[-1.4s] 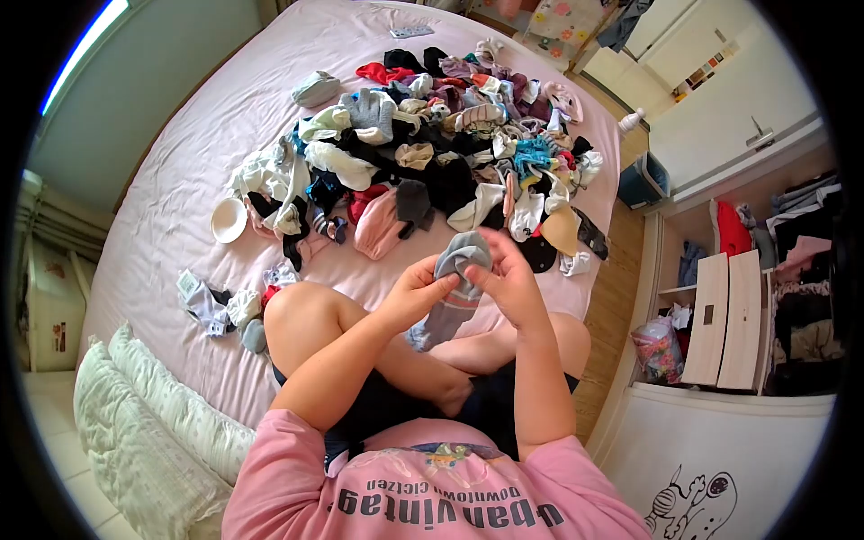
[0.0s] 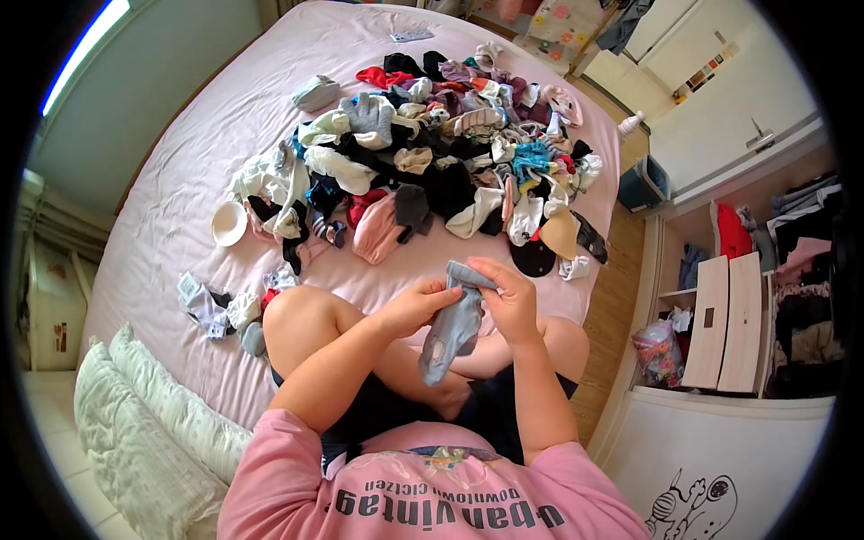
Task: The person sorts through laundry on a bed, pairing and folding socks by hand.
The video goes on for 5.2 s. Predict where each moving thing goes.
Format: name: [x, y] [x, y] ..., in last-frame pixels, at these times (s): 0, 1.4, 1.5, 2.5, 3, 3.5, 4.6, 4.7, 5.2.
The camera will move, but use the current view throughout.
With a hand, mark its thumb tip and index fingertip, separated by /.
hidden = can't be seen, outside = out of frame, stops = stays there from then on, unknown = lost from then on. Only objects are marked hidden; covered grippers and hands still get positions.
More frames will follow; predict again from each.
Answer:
light blue-gray sock pair: [456, 315] [456, 310] [458, 310] [462, 315] [460, 314] [444, 272] [469, 289] [475, 289] [491, 295]
left hand: [459, 288]/[472, 295] [463, 298]/[470, 284] [464, 301]/[470, 284] [465, 301]/[473, 300] [456, 293]/[470, 290] [439, 271]/[444, 250] [456, 293]/[447, 263] [453, 291]/[447, 261] [453, 300]/[458, 266]
right hand: [482, 282]/[475, 263] [483, 308]/[488, 266] [487, 305]/[493, 264] [483, 300]/[482, 281] [492, 307]/[472, 292] [460, 312]/[465, 294] [512, 285]/[509, 283] [523, 283]/[521, 280] [550, 280]/[546, 272]

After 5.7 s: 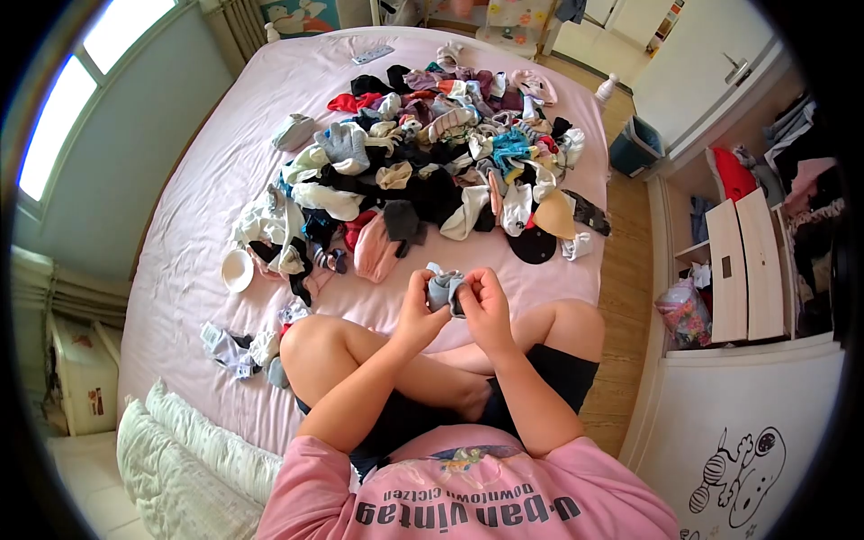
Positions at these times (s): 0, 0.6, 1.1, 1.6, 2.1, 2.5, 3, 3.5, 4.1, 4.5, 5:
light blue-gray sock pair: [445, 290] [450, 277] [455, 299] [455, 308] [463, 323] [460, 292] [459, 291] [468, 283] [472, 312] [458, 315] [452, 304]
left hand: [453, 305]/[439, 277] [450, 300]/[444, 269] [430, 302]/[438, 280] [442, 305]/[450, 290] [441, 316]/[466, 302] [447, 299]/[456, 274] [433, 282]/[437, 280] [455, 300]/[449, 286] [459, 317]/[454, 304] [440, 286]/[442, 288] [451, 288]/[453, 291]
right hand: [462, 284]/[465, 283] [455, 295]/[456, 294] [479, 276]/[470, 278] [481, 268]/[473, 272] [468, 280]/[464, 285] [481, 279]/[473, 264] [458, 308]/[472, 285] [477, 290]/[478, 271] [479, 285]/[471, 291] [475, 277]/[464, 290] [463, 291]/[465, 291]

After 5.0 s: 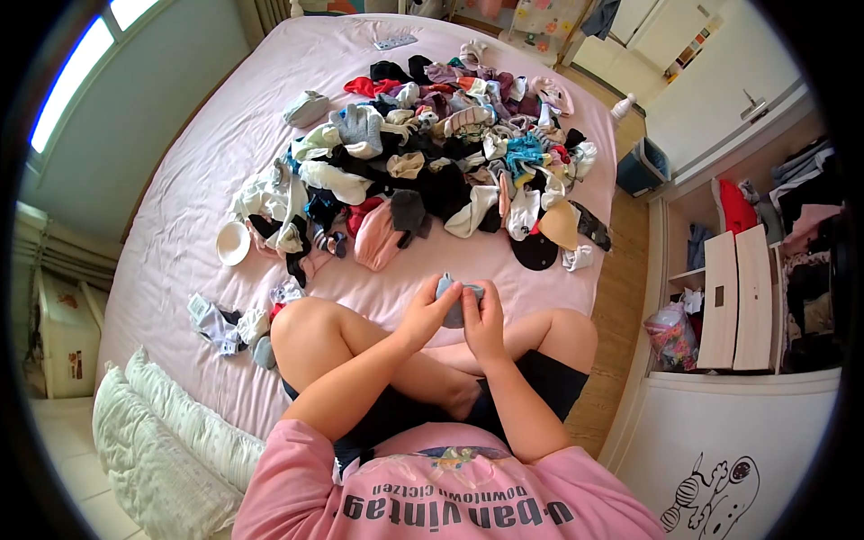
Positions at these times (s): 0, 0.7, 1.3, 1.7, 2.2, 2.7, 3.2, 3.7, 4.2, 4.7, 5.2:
light blue-gray sock pair: [455, 301] [463, 285] [399, 290] [233, 278] [257, 296] stops
long black sock: hidden hidden [268, 223] [268, 223] [268, 223] [268, 223] [268, 223] [268, 223] [278, 224] [300, 206] [362, 199]
left hand: [456, 285]/[457, 288] [459, 285]/[459, 282] [378, 296]/[384, 284] [230, 291]/[229, 281] [252, 301]/[243, 305] [286, 246]/[269, 238] [320, 256]/[321, 254] [305, 222]/[304, 211] [279, 223]/[267, 218] [376, 202]/[359, 172] [384, 214]/[377, 187]
right hand: [468, 289]/[469, 289] [485, 285]/[479, 281] [481, 284]/[471, 287] [477, 300]/[476, 300] [474, 306]/[473, 305] [461, 323]/[467, 319] stops

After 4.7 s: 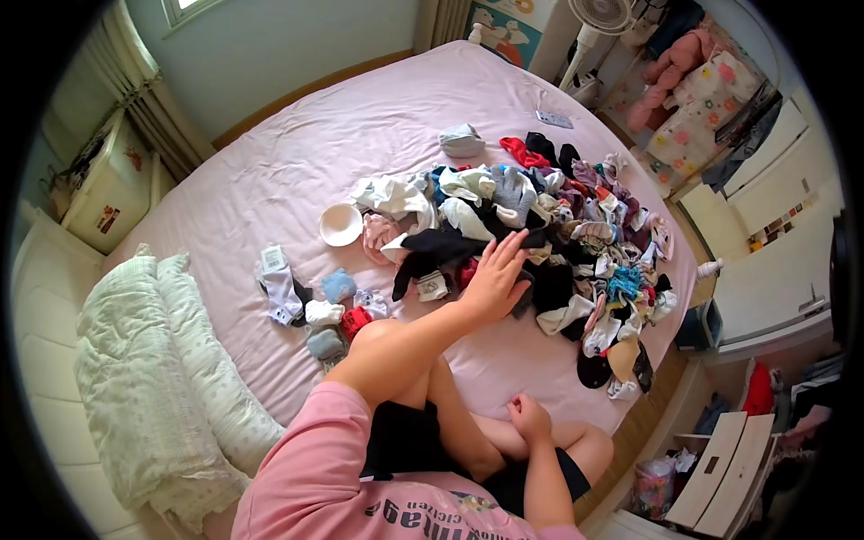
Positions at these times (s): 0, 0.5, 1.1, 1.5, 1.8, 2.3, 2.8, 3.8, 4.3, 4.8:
navy sock with gray heel and toe: hidden hidden hidden hidden hidden [516, 187] [516, 187] [530, 239] [532, 280] [519, 297]
light gray knitted glove: [512, 193] [512, 193] [512, 193] [512, 193] [512, 193] [447, 202] [443, 209] stops
long black sock: [445, 242] [502, 267] [504, 296] [396, 218] [404, 220] stops
dark gray sock: hidden hidden hidden hidden hidden hidden [533, 223] [519, 233] [510, 260] [507, 278]
left hand: [523, 283]/[524, 250] [521, 294]/[528, 268] [498, 270]/[499, 253] [438, 219]/[424, 203] [484, 260]/[470, 226] [453, 249]/[443, 220] [486, 269]/[488, 240] [491, 259]/[490, 255] [485, 254]/[487, 258] [512, 291]/[509, 294]
right hand: [512, 405]/[517, 403] [512, 406]/[517, 402] [492, 347]/[495, 342] [500, 281]/[509, 266] [498, 230]/[517, 205] [481, 223]/[476, 216] [544, 226]/[557, 212] [544, 266]/[546, 258] [540, 311]/[546, 303] [504, 321]/[510, 309]

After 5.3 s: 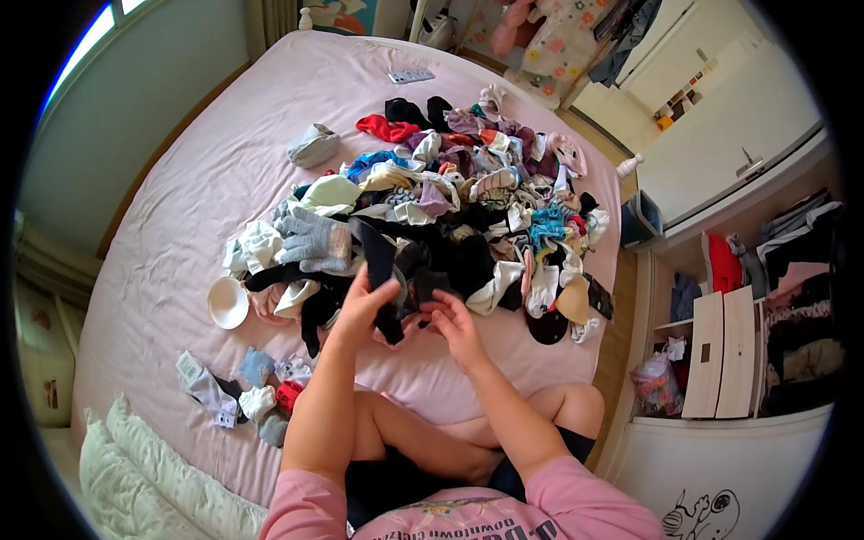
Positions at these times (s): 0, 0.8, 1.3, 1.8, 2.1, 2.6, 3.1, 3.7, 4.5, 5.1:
navy sock with gray heel and toe: [382, 277] [416, 360] [450, 364] [467, 365] [459, 368] [466, 363] stops
navy sock with gray heel and toe: hidden hidden hidden hidden [481, 220] [481, 220] [537, 207] [515, 379] [499, 375] [511, 412]
left hand: [398, 288]/[393, 260] [439, 345]/[456, 353] [434, 383]/[433, 375] [420, 357]/[414, 349] [412, 363]/[410, 349] [409, 343]/[414, 334] [422, 347]/[417, 351] [479, 394]/[498, 349] [429, 347]/[438, 347] [499, 414]/[504, 406]
right hand: [436, 313]/[437, 293] [469, 345]/[478, 310] [487, 342]/[485, 334] [525, 348]/[522, 349] [515, 349]/[515, 349] [480, 244]/[482, 232] [560, 201]/[551, 197] [554, 375]/[540, 353] [579, 362]/[566, 363] [502, 424]/[520, 408]

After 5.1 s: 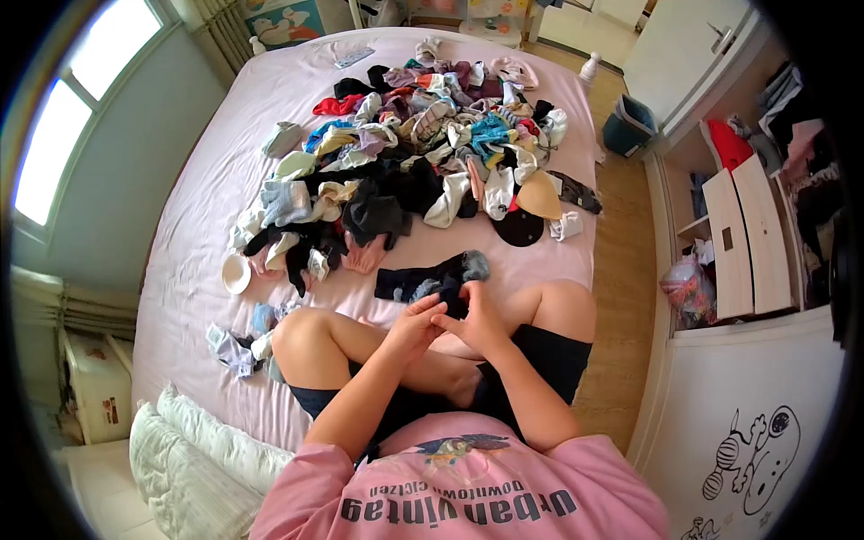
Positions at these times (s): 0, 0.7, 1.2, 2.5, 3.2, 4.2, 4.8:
navy sock with gray heel and toe: [451, 298] [441, 290] [445, 301] [444, 293] [447, 298] [467, 364] [595, 299]
left hand: [438, 302]/[445, 295] [420, 275]/[419, 265] [437, 296]/[417, 254] [440, 292]/[424, 251] [432, 297]/[440, 280] [441, 337]/[475, 349] [544, 276]/[550, 286]
right hand: [442, 311]/[462, 294] [463, 301]/[460, 270] [451, 309]/[463, 286] [450, 297]/[461, 276] [455, 289]/[455, 257] [408, 307]/[403, 303] [669, 293]/[664, 288]

